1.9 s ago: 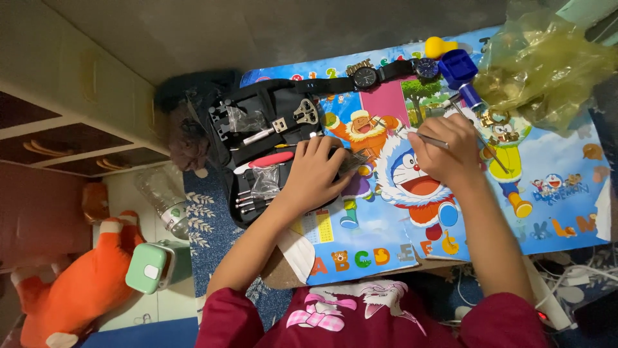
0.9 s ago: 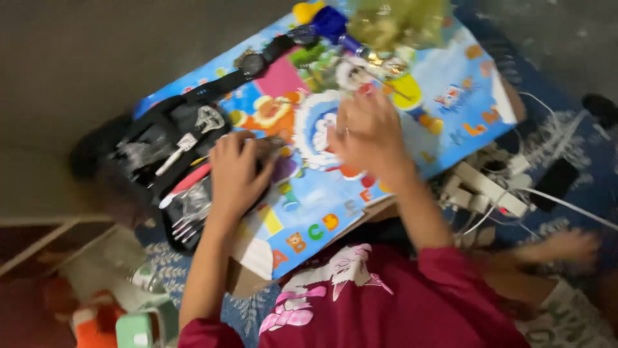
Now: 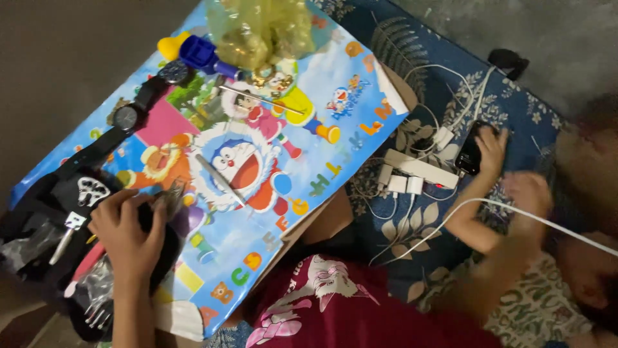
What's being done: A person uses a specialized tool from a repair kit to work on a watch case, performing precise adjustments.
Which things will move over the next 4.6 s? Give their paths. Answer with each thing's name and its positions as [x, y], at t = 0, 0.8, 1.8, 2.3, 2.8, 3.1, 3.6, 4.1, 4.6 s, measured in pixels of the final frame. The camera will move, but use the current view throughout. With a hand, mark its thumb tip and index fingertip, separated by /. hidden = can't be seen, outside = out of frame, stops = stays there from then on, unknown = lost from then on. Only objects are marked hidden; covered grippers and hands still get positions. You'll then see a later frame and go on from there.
silver metal tweezers: [220, 179] [220, 179] [220, 179] [220, 179] [220, 179] [220, 179] [220, 179] [220, 179] [230, 166]
black smartphone: [474, 150] [474, 150] [474, 150] [490, 141] [501, 237] stops
left hand: [164, 205]/[150, 199] [155, 190]/[154, 191] [158, 198]/[157, 199] [164, 196]/[161, 196] [170, 199]/[167, 195] [168, 202]/[165, 199] [181, 221]/[167, 208] [191, 222]/[168, 212] [181, 224]/[161, 212]
right hand: [523, 177]/[512, 175] [481, 204]/[491, 208] [486, 187]/[472, 167] [462, 160]/[493, 157] [380, 222]/[400, 223] [379, 241]/[382, 217] [329, 222]/[344, 232] [275, 158]/[277, 146] [234, 169]/[248, 163]

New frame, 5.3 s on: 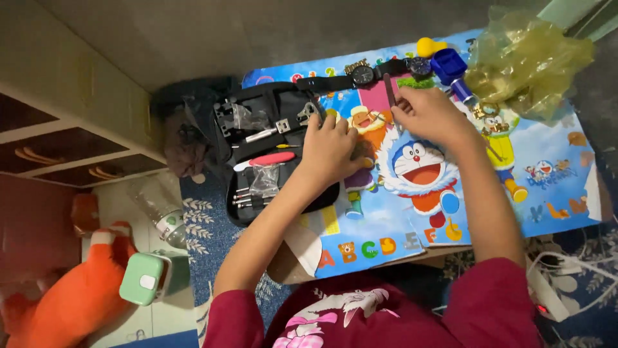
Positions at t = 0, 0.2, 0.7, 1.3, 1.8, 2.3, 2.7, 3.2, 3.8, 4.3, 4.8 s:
silver metal tweezers: [392, 101] [417, 93] [425, 113] [435, 119] [416, 128] [408, 131] [414, 122] [426, 106] [432, 106] [421, 116] [408, 121]
metal-band wristwatch: [362, 143] [364, 142] [368, 139] [373, 132] [379, 135] [380, 139] [385, 139] [391, 139] [390, 138] [383, 139] [384, 139]
left hand: [361, 159]/[350, 134] [363, 156]/[350, 135] [373, 146]/[363, 127] [372, 139]/[367, 125] [375, 142]/[374, 125] [378, 140]/[373, 135] [380, 144]/[381, 140] [386, 140]/[390, 137] [383, 141]/[387, 132] [380, 146]/[377, 139] [381, 146]/[376, 141]
right hand: [396, 111]/[401, 108] [408, 102]/[414, 101] [422, 124]/[423, 119] [418, 122]/[422, 120] [397, 132]/[403, 132] [395, 135]/[400, 135] [401, 129]/[406, 124] [415, 119]/[417, 116] [429, 120]/[426, 123] [422, 131]/[418, 124] [414, 132]/[412, 124]

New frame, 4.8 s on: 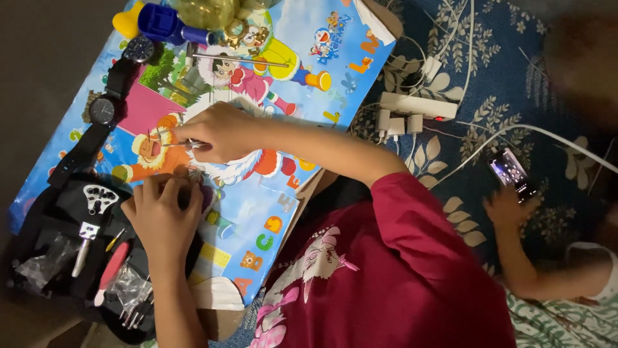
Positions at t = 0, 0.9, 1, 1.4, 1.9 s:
silver metal tweezers: [185, 144] [232, 147] stops
metal-band wristwatch: [191, 176] [190, 170] [188, 171] [192, 179] [194, 192]
left hand: [197, 183]/[187, 186] [191, 185]/[176, 178] [192, 188]/[175, 181] [191, 198]/[178, 186] [195, 206]/[184, 189]

